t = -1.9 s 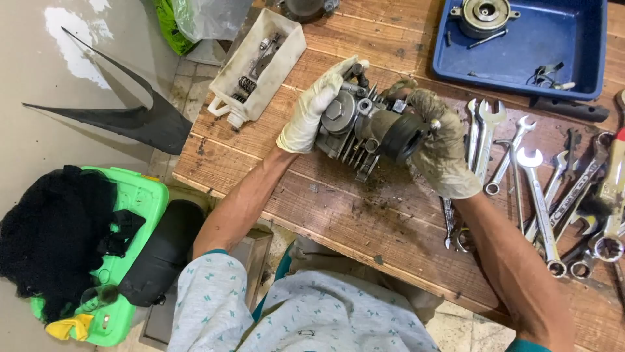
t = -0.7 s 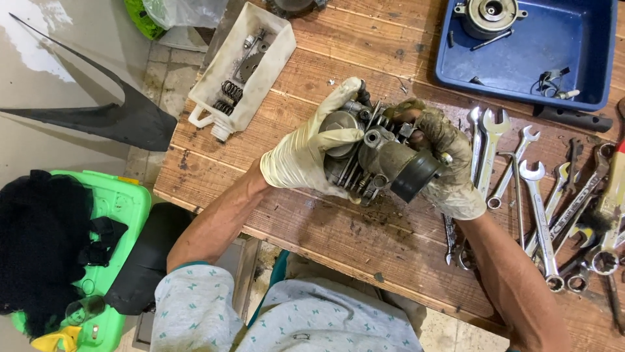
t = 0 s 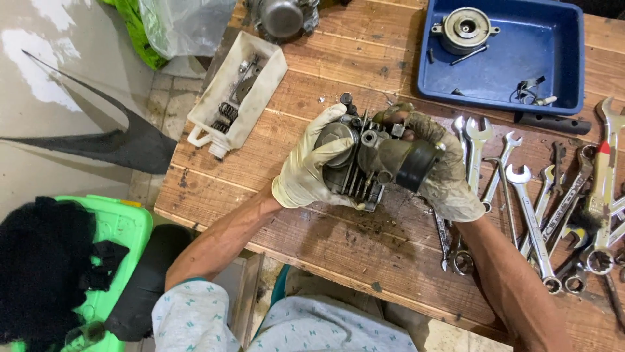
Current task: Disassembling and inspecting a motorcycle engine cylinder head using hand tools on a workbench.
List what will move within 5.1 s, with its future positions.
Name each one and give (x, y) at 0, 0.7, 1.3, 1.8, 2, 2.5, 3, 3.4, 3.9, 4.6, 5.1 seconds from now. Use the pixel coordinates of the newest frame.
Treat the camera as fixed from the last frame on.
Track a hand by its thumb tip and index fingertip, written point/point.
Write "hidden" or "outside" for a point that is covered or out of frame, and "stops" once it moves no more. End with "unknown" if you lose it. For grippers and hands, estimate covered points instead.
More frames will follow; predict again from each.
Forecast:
finned cylinder head with black intake pipe: (366, 158) (356, 106) (340, 106) (348, 112) (352, 117) (354, 119) (356, 123) (356, 123) (349, 108) (346, 119) (344, 119)
small combination wrench: (439, 150) (412, 150) (402, 157) (413, 161) (418, 161) (420, 161) (419, 159) (418, 159) (414, 157) (413, 159) (410, 161)
left hand: (364, 210)/(356, 135) (359, 124)/(330, 69) (346, 144)/(309, 76) (350, 148)/(314, 74) (353, 155)/(326, 85) (353, 157)/(335, 95) (355, 166)/(333, 101) (353, 167)/(334, 104) (349, 146)/(329, 85) (357, 152)/(329, 91) (349, 150)/(326, 97)
right hand: (423, 131)/(400, 118) (389, 152)/(390, 124) (365, 160)/(379, 120) (378, 164)/(386, 125) (383, 164)/(390, 128) (385, 165)/(389, 134) (388, 165)/(390, 129) (389, 164)/(386, 135) (382, 157)/(386, 127) (371, 162)/(377, 124) (379, 165)/(382, 125)

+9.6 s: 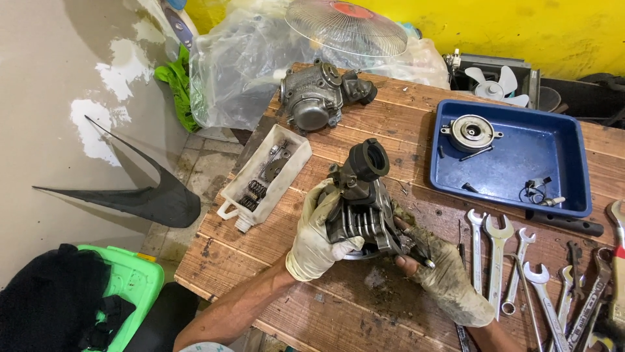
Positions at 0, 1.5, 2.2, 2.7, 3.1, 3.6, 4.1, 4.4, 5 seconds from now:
finned cylinder head with black intake pipe: (360, 209) (364, 220) (383, 245) (409, 259) (421, 266) (416, 262) (421, 264) (410, 260) (414, 262)
small combination wrench: (424, 259) (415, 279) (473, 293) (495, 291) (503, 298) (504, 334) (446, 333) (437, 334) (438, 333)
left hand: (362, 241)/(341, 190) (360, 253)/(345, 197) (385, 289)/(372, 242) (416, 300)/(406, 266) (413, 309)/(397, 250) (422, 286)/(412, 223) (408, 290)/(441, 271) (428, 299)/(431, 246) (431, 296)/(430, 253)
right hand: (396, 258)/(398, 220) (387, 269)/(399, 227) (442, 310)/(462, 315) (508, 308)/(475, 289) (491, 305)/(478, 301) (524, 342)/(472, 296) (438, 329)/(415, 328) (431, 328)/(408, 331) (429, 328)/outside

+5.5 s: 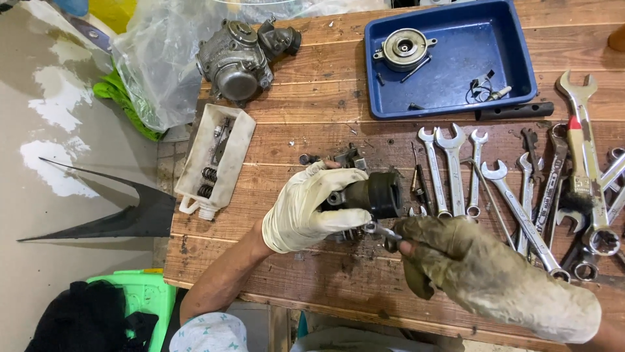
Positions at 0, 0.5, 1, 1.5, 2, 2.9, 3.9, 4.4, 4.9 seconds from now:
small combination wrench: (405, 242) (444, 248) (380, 271) (369, 257) (400, 261) (363, 259) (354, 265) (395, 261) (425, 222)
left hand: (361, 202)/(369, 208) (353, 200)/(359, 201) (359, 212)/(361, 172) (362, 230)/(354, 173) (352, 200)/(362, 208) (362, 224)/(357, 175) (363, 223)/(362, 177) (361, 214)/(360, 182) (377, 245)/(373, 206)
right hand: (400, 246)/(416, 293) (449, 268)/(445, 229) (385, 263)/(407, 284) (361, 262)/(362, 275) (403, 260)/(395, 268) (356, 266)/(361, 281) (370, 263)/(358, 265) (399, 262)/(390, 275) (385, 227)/(401, 197)

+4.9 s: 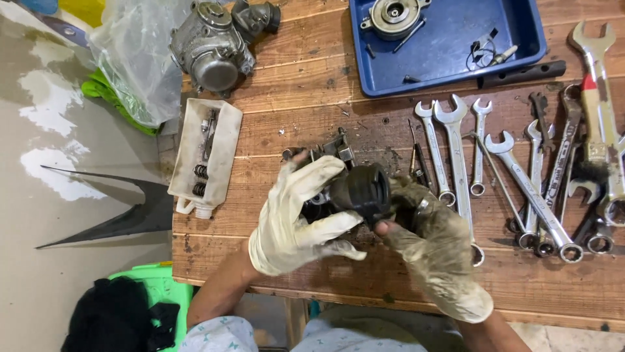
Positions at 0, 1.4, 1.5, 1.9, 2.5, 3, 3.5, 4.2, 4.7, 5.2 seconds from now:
finned cylinder head with black intake pipe: (336, 186) (347, 172) (347, 172) (347, 171) (341, 176) (346, 175) stops
small combination wrench: (418, 213) (380, 245) (382, 242) (379, 245) (369, 259) (376, 250) (376, 246) stops
left hand: (365, 246)/(354, 209) (360, 220)/(346, 220) (358, 220)/(349, 216) (361, 221)/(343, 218) (367, 225)/(365, 219) (364, 224)/(357, 211) (363, 218)/(358, 210) (362, 217)/(351, 217) (369, 216)/(350, 216) (369, 217)/(357, 215)
right hand: (376, 221)/(393, 187) (383, 218)/(375, 205) (393, 217)/(378, 201) (386, 218)/(375, 208) (380, 231)/(371, 217) (364, 232)/(368, 211) (365, 223)/(368, 207) (357, 231)/(373, 214) (384, 229)/(375, 210) (361, 230)/(371, 212)

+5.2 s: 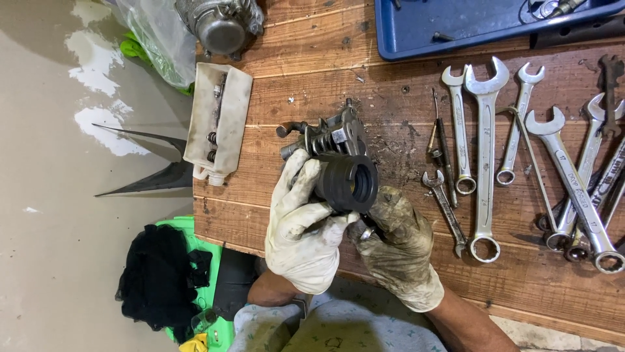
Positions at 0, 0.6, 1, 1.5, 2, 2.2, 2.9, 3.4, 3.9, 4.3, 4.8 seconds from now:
left hand: (349, 211)/(336, 207) (350, 215)/(330, 203) (342, 214)/(327, 212) (336, 217)/(334, 210) (343, 215)/(337, 215) (350, 208)/(343, 219) (347, 209)/(334, 218) (342, 209)/(332, 219) (343, 210)/(335, 217) (345, 215)/(329, 217) (351, 213)/(337, 226)

